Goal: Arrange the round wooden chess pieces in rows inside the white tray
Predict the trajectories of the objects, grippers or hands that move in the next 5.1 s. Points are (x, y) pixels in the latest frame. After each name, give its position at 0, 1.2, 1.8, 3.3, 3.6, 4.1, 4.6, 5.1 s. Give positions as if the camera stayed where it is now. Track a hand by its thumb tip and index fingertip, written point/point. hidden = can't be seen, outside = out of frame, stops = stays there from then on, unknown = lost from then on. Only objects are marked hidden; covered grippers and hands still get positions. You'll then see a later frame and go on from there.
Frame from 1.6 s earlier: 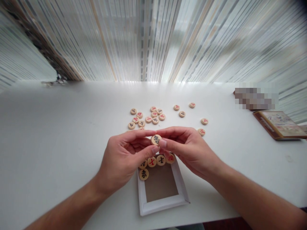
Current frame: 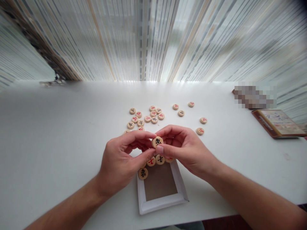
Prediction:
left hand: (158, 150)/(157, 138) (162, 152)/(163, 147) (158, 153)/(166, 142) (157, 151)/(161, 138) (156, 150)/(158, 136) (154, 143)/(159, 139) (156, 148)/(159, 139) (162, 150)/(159, 135)
right hand: (154, 161)/(156, 139) (153, 155)/(158, 151) (154, 163)/(159, 149) (155, 154)/(154, 144) (157, 158)/(151, 139) (155, 148)/(147, 137) (153, 146)/(150, 138) (158, 137)/(150, 135)

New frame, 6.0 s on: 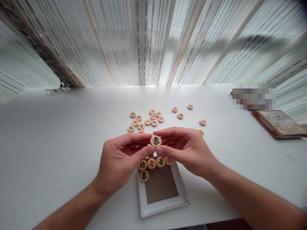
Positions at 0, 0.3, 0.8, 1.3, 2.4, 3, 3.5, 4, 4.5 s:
round wooden chess piece with black 象 character: (156, 141) (157, 142) (156, 143) (155, 141) (155, 143) (157, 145) (158, 150) (160, 150) (161, 152)
left hand: (161, 154)/(154, 137) (160, 153)/(153, 139) (158, 149)/(155, 138) (158, 145)/(158, 136) (157, 148)/(162, 137) (162, 151)/(162, 139) (166, 160)/(161, 148) (165, 160)/(167, 145) (164, 159)/(170, 143)
right hand: (155, 159)/(152, 136) (155, 159)/(155, 137) (155, 152)/(156, 140) (155, 149)/(153, 138) (153, 150)/(161, 147) (155, 145)/(163, 153) (152, 167)/(161, 158) (155, 156)/(166, 158) (154, 154)/(165, 159)

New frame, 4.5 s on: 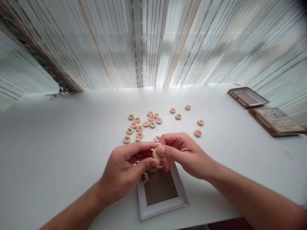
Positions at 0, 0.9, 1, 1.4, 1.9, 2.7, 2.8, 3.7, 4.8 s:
round wooden chess piece with black 象 character: (158, 154) (158, 154) (157, 153) (156, 150) (151, 146) (154, 146) (154, 147) (145, 181) (144, 179)
left hand: (161, 160)/(167, 145) (159, 161)/(166, 149) (159, 161)/(164, 148) (158, 157)/(162, 143) (152, 145)/(154, 136) (156, 150)/(148, 137) (151, 143)/(147, 135) (142, 138)/(145, 138) (138, 133)/(141, 133)
right hand: (151, 156)/(163, 160) (150, 167)/(163, 162) (151, 162)/(162, 162) (152, 155)/(160, 156) (157, 151)/(150, 145) (154, 151)/(146, 143) (155, 152)/(147, 146) (146, 184)/(142, 182) (154, 152)/(160, 161)

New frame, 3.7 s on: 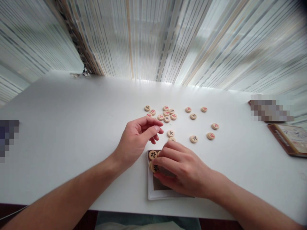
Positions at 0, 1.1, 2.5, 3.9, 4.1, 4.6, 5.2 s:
left hand: (161, 127)/(163, 127) (157, 122)/(159, 123) (152, 117)/(153, 118) (152, 117)/(153, 118) (149, 115)/(151, 115) (152, 118)/(154, 119) (154, 119)/(155, 120)
right hand: (157, 169)/(152, 167) (170, 142)/(175, 152) (180, 124)/(179, 130) (177, 128)/(177, 134) stops

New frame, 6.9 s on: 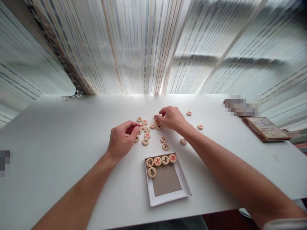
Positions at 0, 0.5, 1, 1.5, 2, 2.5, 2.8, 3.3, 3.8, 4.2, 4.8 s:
round wooden chess piece with red 马 character: (157, 118) (161, 123) (168, 132) (172, 133) (172, 132) (169, 138) (168, 139) (169, 140) (171, 139) (171, 140) (173, 142)
left hand: (139, 127)/(141, 127) (139, 126)/(141, 127) (150, 134)/(153, 136) (157, 141)/(159, 140) (154, 139)/(157, 139) (166, 143)/(168, 142) (167, 147)/(170, 142) (166, 148)/(174, 146) (166, 149)/(171, 140) (167, 150)/(171, 140) (171, 158)/(177, 148)
right hand: (156, 116)/(158, 118) (155, 113)/(156, 113) (166, 132)/(164, 130) (167, 140)/(168, 135) (168, 139)/(168, 133) (166, 147)/(166, 141) (166, 150)/(166, 143) (166, 152)/(169, 149) (168, 146)/(166, 142) (169, 155)/(166, 143) (169, 155)/(173, 151)

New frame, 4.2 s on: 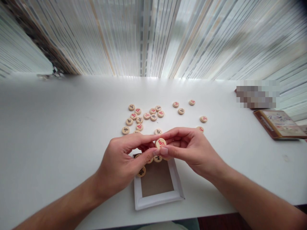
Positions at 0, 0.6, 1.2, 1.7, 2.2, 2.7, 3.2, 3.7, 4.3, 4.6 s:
round wooden chess piece with red 马 character: (161, 144) (162, 148) (163, 153) (162, 156) (163, 155) (162, 152) (162, 151) (162, 146) stops
left hand: (159, 150)/(165, 137) (163, 159)/(171, 148) (161, 160)/(171, 148) (164, 163)/(170, 152) (163, 161)/(171, 150) (163, 159)/(171, 146) (163, 159)/(171, 146) (158, 152)/(166, 143) (155, 150)/(161, 144) (157, 150)/(160, 142)
right hand: (159, 158)/(159, 141) (159, 160)/(166, 151) (162, 168)/(162, 151) (158, 168)/(164, 157) (163, 174)/(164, 154) (162, 165)/(161, 151) (163, 162)/(160, 147) (159, 160)/(158, 146) (160, 159)/(159, 146) (162, 157)/(158, 140)

